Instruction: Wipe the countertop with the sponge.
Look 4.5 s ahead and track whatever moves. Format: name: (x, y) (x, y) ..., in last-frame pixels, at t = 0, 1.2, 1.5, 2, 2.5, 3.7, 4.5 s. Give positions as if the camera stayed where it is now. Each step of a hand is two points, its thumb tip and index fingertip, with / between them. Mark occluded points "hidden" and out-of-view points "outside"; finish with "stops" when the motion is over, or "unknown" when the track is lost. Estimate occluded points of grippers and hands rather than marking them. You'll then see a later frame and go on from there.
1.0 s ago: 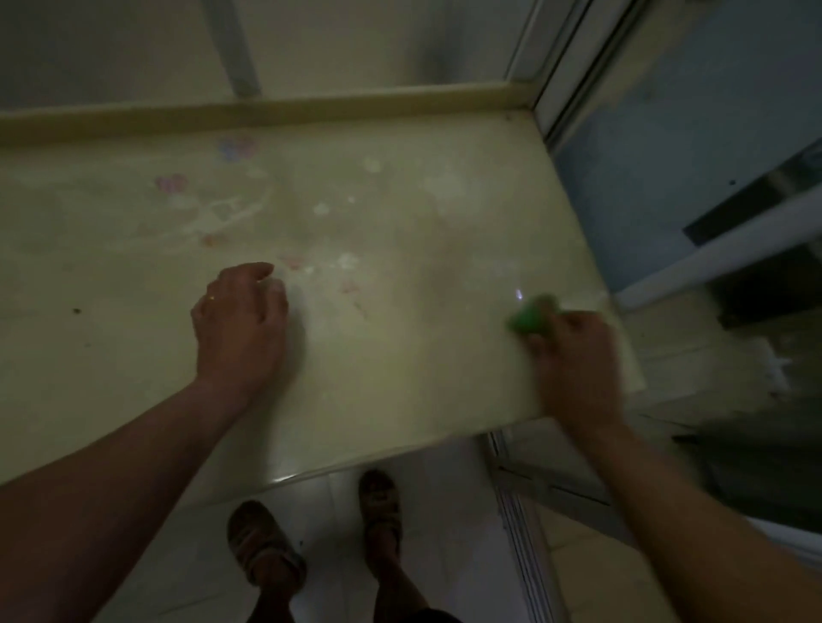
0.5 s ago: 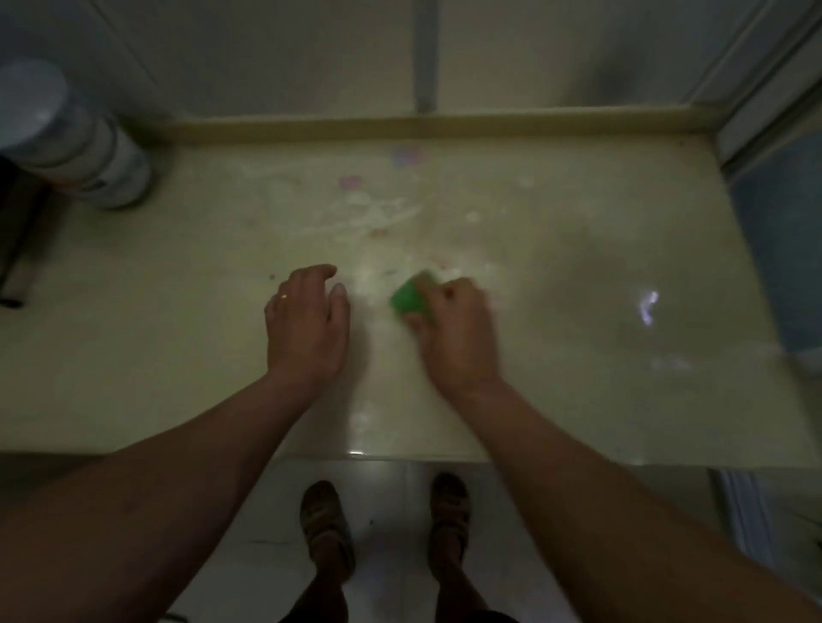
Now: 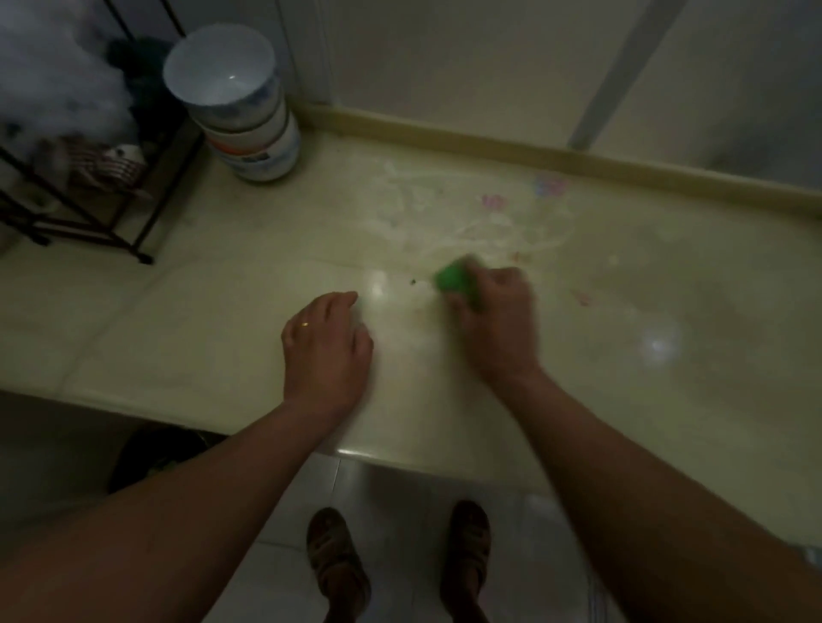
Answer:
green sponge: (456, 279) (429, 180) (327, 159) (195, 236) (353, 269) (40, 324) outside
left hand: (359, 331)/(352, 300) (220, 299)/(183, 279) (211, 304)/(166, 288) (184, 315)/(153, 296) (123, 348)/(110, 313) outside outside
right hand: (454, 298)/(469, 268) (420, 185)/(440, 163) (326, 162)/(339, 149) (199, 249)/(205, 214) (334, 275)/(370, 246) (34, 345)/(59, 302) outside

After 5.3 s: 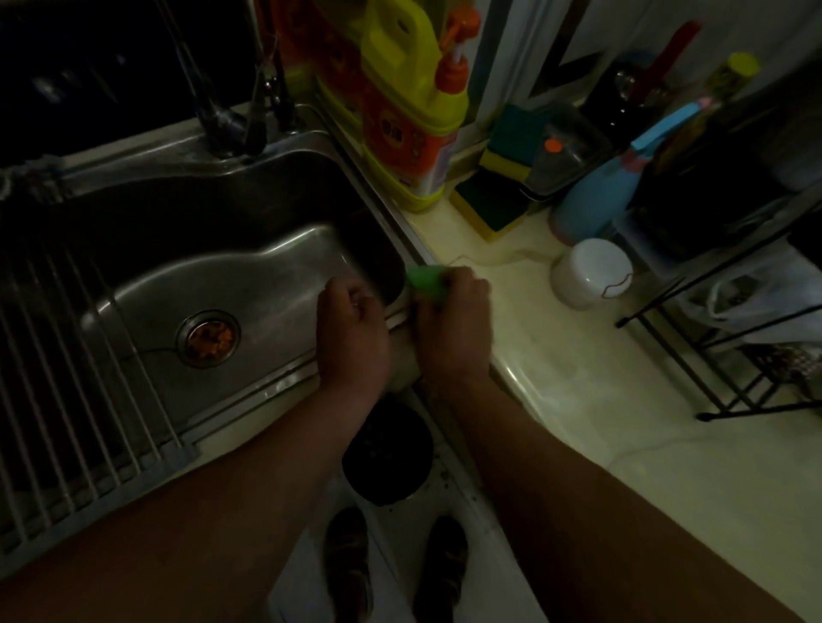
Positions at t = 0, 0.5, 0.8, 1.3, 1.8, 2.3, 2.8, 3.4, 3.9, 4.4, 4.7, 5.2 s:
green sponge: (428, 283) (495, 256) (562, 342) (609, 395) (602, 391) (752, 477) (779, 467) (653, 488) (770, 579) (563, 391) (506, 327) (478, 267)
left hand: (365, 297)/(368, 289) (387, 325)/(389, 309) (452, 335)/(455, 315) (536, 380)/(533, 353) (535, 375)/(514, 341) (591, 428)/(582, 406) (627, 474)/(628, 450) (625, 454)/(634, 444) (621, 449)/(624, 452) (532, 387)/(537, 392) (484, 329)/(486, 329) (478, 324)/(477, 316)
right hand: (420, 300)/(442, 283) (490, 269)/(510, 262) (554, 350)/(582, 332) (604, 402)/(631, 391) (597, 403)/(624, 390) (744, 477)/(777, 471) (775, 482)/(794, 453) (657, 512)/(663, 472) (765, 593)/(796, 575) (565, 405)/(581, 387) (497, 337)/(515, 310) (476, 289)/(497, 251)

